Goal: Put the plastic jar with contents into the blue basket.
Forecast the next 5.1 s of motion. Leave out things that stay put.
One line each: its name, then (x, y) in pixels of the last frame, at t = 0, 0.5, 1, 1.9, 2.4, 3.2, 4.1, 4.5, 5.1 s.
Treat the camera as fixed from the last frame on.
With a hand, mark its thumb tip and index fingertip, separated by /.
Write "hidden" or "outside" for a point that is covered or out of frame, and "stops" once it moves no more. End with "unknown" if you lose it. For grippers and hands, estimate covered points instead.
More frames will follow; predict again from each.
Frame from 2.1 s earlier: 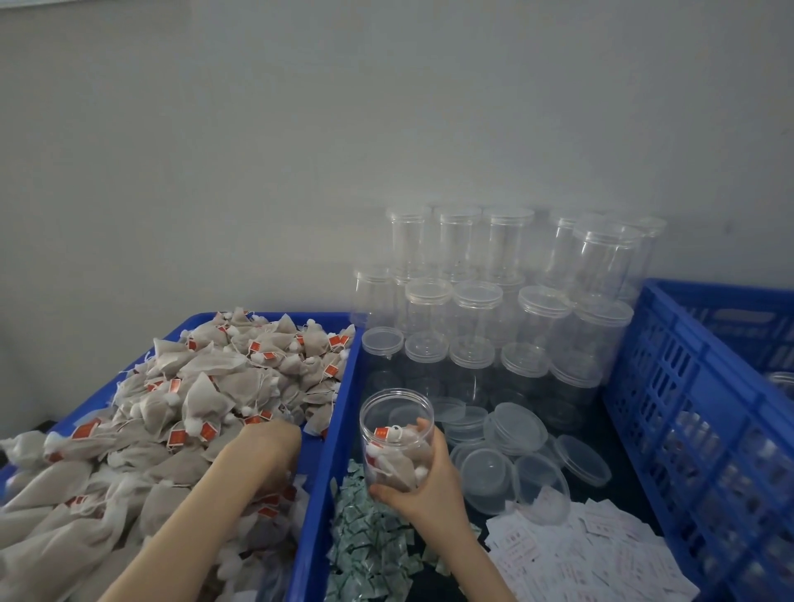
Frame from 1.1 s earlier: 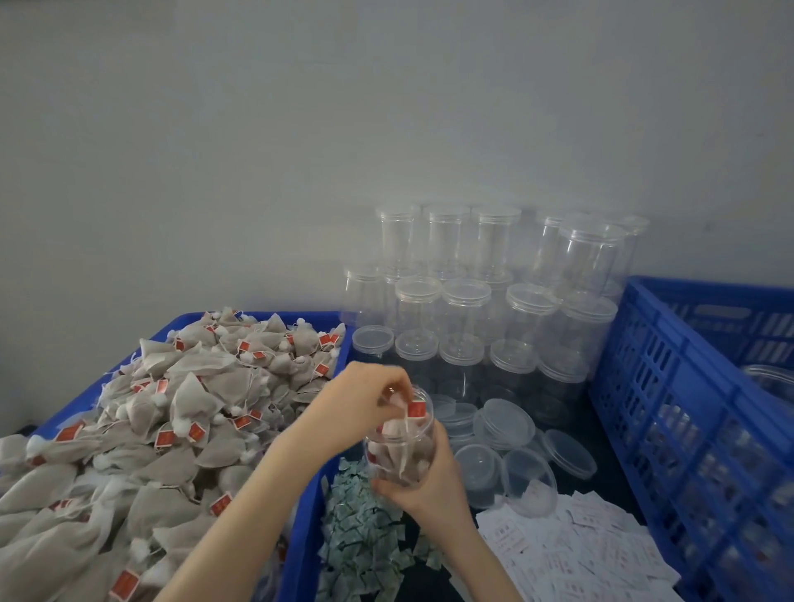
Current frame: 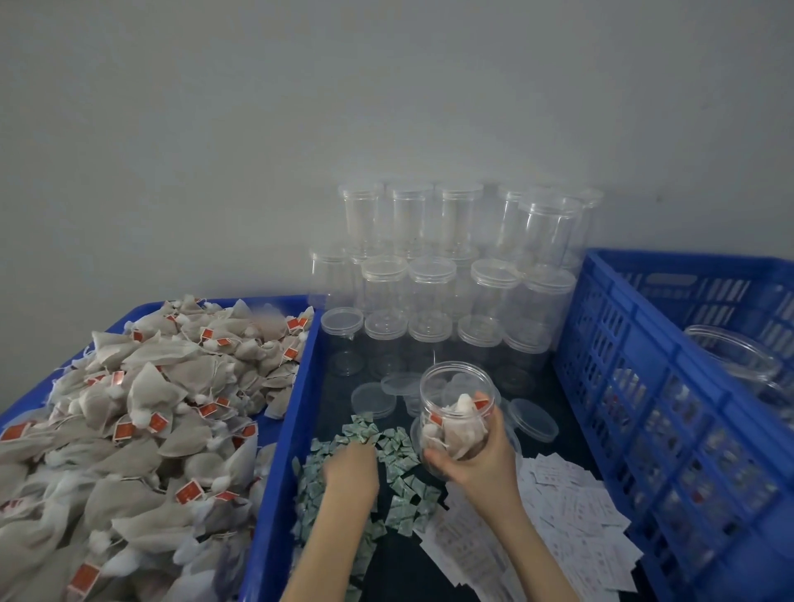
clear plastic jar: (455, 415) (465, 417) (459, 431) (532, 418) (547, 416) (542, 418) (517, 423) (521, 421) (525, 410)
white cloth bag with red tag: (462, 420) (471, 423) (468, 437) (543, 426) (559, 425) (554, 425) (528, 441) (532, 439) (539, 409)
small green packet: hidden hidden (435, 395) (524, 412) (538, 411) (534, 413) hidden hidden hidden
white paper label: hidden hidden hidden hidden hidden (480, 493) (517, 404) (518, 419) (517, 402)
left hand: (354, 474)/(358, 463) (352, 465)/(361, 458) (433, 377)/(440, 364) (499, 512)/(494, 489) (494, 497)/(497, 492) (476, 458)/(482, 455) (504, 380)/(510, 380) (505, 371)/(513, 368) (539, 436)/(501, 329)
right hand: (421, 458)/(459, 403) (430, 460)/(469, 404) (425, 474)/(466, 412) (487, 457)/(538, 403) (501, 452)/(553, 399) (497, 455)/(550, 402) (476, 465)/(525, 401) (478, 462)/(527, 399) (504, 448)/(545, 378)

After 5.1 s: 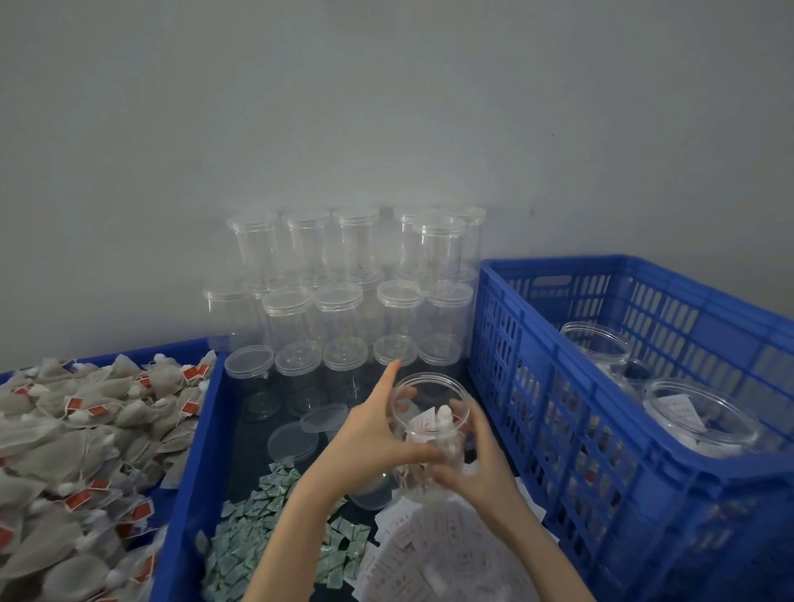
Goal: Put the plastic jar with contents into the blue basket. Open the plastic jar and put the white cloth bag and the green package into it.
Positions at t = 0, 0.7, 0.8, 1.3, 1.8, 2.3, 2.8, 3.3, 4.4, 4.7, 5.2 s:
clear plastic jar: (429, 432) (511, 294) (563, 245) (664, 296) (664, 345) (650, 365) (663, 368) (661, 360) stops
clear plastic jar: (440, 252) (440, 252) (440, 252) (440, 252) (440, 252) (440, 252) (440, 252) (440, 252) (443, 251) (442, 250) (400, 259)
clear plastic lid: (440, 225) (440, 225) (440, 225) (440, 225) (440, 225) (440, 225) (440, 225) (440, 225) (442, 223) (441, 222) (397, 223)
white cloth bag with red tag: (437, 432) (525, 299) (575, 247) (672, 302) (677, 350) (662, 376) (673, 381) (679, 378) hidden hidden hidden
white paper label: (424, 423) (514, 279) (574, 217) hidden hidden hidden hidden hidden hidden hidden hidden
left hand: (445, 455)/(404, 352) (449, 394)/(436, 344) (446, 405)/(458, 378) (449, 441)/(467, 428) (462, 442)/(481, 431) (468, 444)/(486, 435) (463, 446)/(482, 435) (445, 416)/(463, 402) (343, 393)/(349, 378) (345, 392)/(351, 377) (333, 339)/(314, 314)
right hand: (416, 474)/(450, 393) (512, 259)/(544, 219) (568, 185)/(596, 166) (646, 260)/(682, 277) (642, 320)/(685, 330) (624, 357)/(655, 347) (636, 371)/(647, 321) (568, 278)/(571, 244) (409, 252)/(479, 222) (413, 250)/(476, 228) (370, 266)/(424, 226)

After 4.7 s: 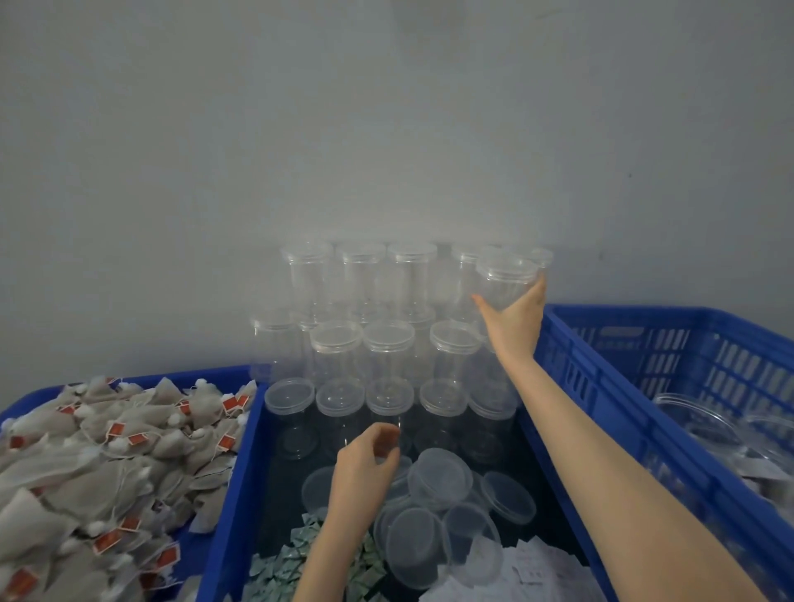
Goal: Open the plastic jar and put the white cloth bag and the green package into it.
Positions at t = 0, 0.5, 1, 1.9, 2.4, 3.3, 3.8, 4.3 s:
clear plastic jar: (505, 294) (466, 304) (393, 473) (404, 499) (408, 503) (421, 511) (489, 500) (492, 510)
clear plastic lid: (507, 264) (466, 267) (394, 428) (401, 463) (405, 471) (422, 484) (391, 474) (397, 479)
left hand: (394, 448)/(402, 430) (391, 392)/(371, 361) (424, 447)/(403, 383) (442, 466)/(384, 414) (443, 475)/(383, 405) (440, 514)/(409, 416) (413, 485)/(368, 428) (425, 499)/(379, 449)
right hand: (473, 293)/(545, 273) (433, 311)/(492, 270) (376, 500)/(388, 426) (358, 535)/(411, 444) (366, 545)/(418, 452) (381, 551)/(434, 459) (447, 525)/(503, 459) (457, 546)/(504, 477)

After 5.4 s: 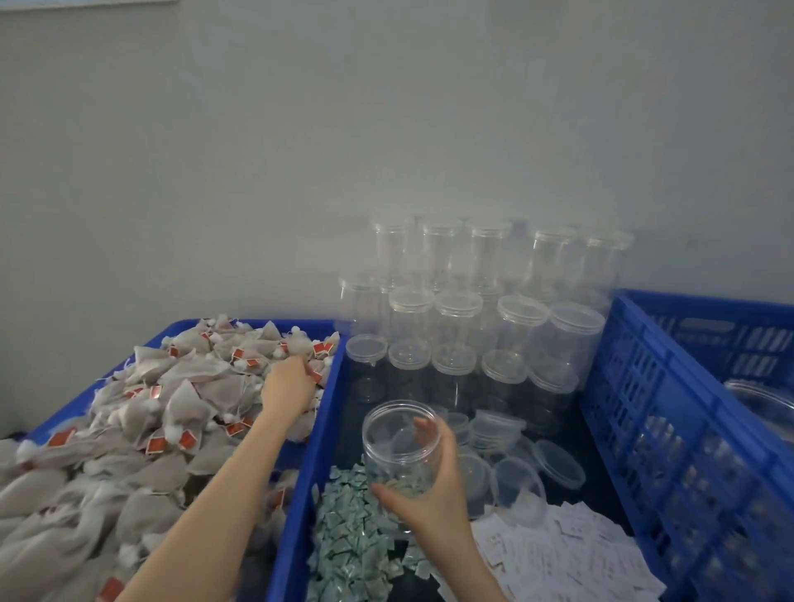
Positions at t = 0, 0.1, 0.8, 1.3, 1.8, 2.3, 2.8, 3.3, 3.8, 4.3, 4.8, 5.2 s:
clear plastic jar: (402, 454) (394, 452) (381, 453) (370, 457) (359, 456) (367, 456) (374, 453) (366, 454) (363, 452) (358, 455) (341, 456) (358, 457)
white cloth bag with red tag: hidden hidden hidden (286, 437) (314, 361) (373, 411) (373, 479) (367, 480) (365, 476) (360, 479) (347, 480) (359, 472)
white cloth bag with red tag: hidden hidden hidden hidden hidden hidden hidden hidden hidden (268, 409) (323, 337) (363, 421)
left hand: (306, 374)/(307, 379) (292, 403)/(293, 400) (293, 416)/(293, 419) (299, 421)/(295, 417) (318, 341)/(318, 344) (373, 394)/(377, 392) (302, 414)/(309, 408) (288, 470)/(300, 462) (285, 420)/(285, 419) (276, 388)/(278, 383) (310, 319)/(315, 315) (363, 399)/(371, 395)
right hand: (367, 494)/(418, 415) (361, 491)/(410, 414) (347, 492)/(394, 417) (335, 499)/(383, 419) (323, 494)/(373, 416) (333, 490)/(378, 413) (336, 493)/(387, 418) (330, 494)/(379, 418) (326, 491)/(376, 416) (322, 493)/(371, 417) (309, 495)/(358, 416) (321, 480)/(372, 406)

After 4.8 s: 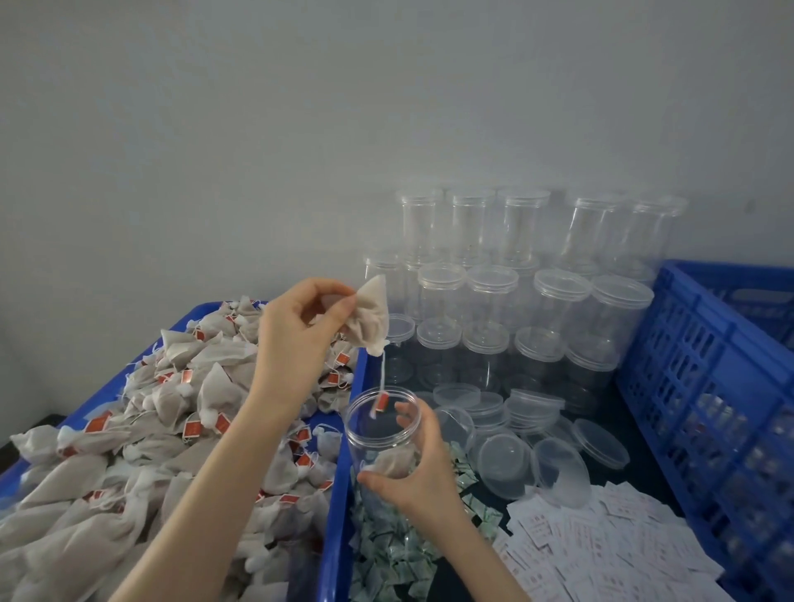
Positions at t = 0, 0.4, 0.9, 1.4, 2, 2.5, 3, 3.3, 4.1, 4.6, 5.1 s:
clear plastic jar: (383, 439) (403, 441) (412, 427) (409, 431) (409, 434) (421, 436) (411, 439) (413, 440) (405, 444) (411, 446) (417, 447)
white cloth bag with red tag: (391, 463) (404, 456) (413, 455) (412, 460) (413, 461) (421, 462) hidden hidden hidden hidden hidden
white cloth bag with red tag: (366, 317) (409, 404) (419, 433) (416, 437) (416, 439) (426, 450) hidden hidden hidden hidden hidden
white cloth bag with red tag: hidden hidden hidden hidden (375, 349) (422, 433) (415, 449) (416, 450) (406, 457) (411, 458) (411, 466)
white cloth bag with red tag: hidden hidden hidden hidden hidden hidden hidden hidden (388, 363) (401, 368) (422, 415)
left hand: (351, 297)/(356, 293) (406, 381)/(417, 377) (342, 390)/(353, 381) (326, 466)/(324, 446) (376, 337)/(364, 326) (420, 413)/(434, 418) (318, 476)/(324, 460) (315, 463)/(315, 449) (372, 339)/(376, 338) (387, 375)/(397, 363) (413, 391)/(417, 394)
right hand: (353, 479)/(397, 398) (366, 465)/(413, 388) (380, 466)/(423, 392) (378, 473)/(416, 400) (376, 477)/(418, 400) (378, 473)/(424, 397) (380, 480)/(422, 404) (380, 483)/(423, 404) (370, 489)/(412, 408) (375, 485)/(414, 406) (378, 483)/(417, 402)

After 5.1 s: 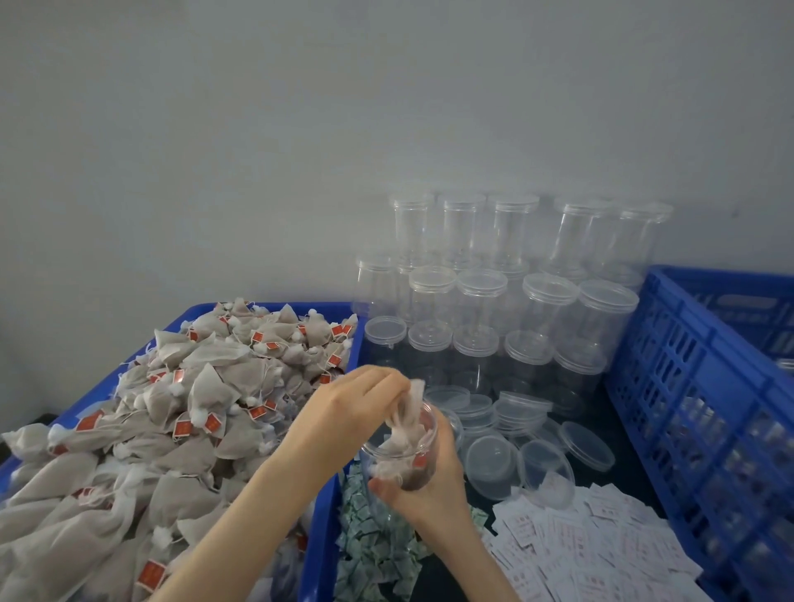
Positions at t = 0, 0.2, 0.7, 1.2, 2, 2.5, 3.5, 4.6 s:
clear plastic jar: (402, 447) (396, 450) (391, 447) (408, 438) (410, 445) (431, 453) (497, 448) (510, 464)
white cloth bag with red tag: (396, 465) (396, 479) (394, 478) (408, 470) (411, 474) hidden hidden hidden
white cloth bag with red tag: (406, 416) (400, 456) (394, 451) (410, 443) (413, 449) hidden hidden hidden
white cloth bag with red tag: hidden hidden hidden hidden (397, 385) (436, 457) (493, 446) (513, 469)
left hand: (397, 392)/(401, 395) (396, 430)/(407, 437) (269, 401)/(274, 392) (261, 419)/(263, 409) (395, 383)/(393, 369) (434, 433)/(429, 453) (400, 480)/(407, 471) (500, 425)/(504, 421)
right hand: (362, 482)/(404, 403) (362, 491)/(406, 405) (362, 494)/(403, 408) (374, 479)/(417, 401) (375, 486)/(419, 406) (391, 491)/(438, 410) (456, 482)/(509, 416) (463, 502)/(512, 428)

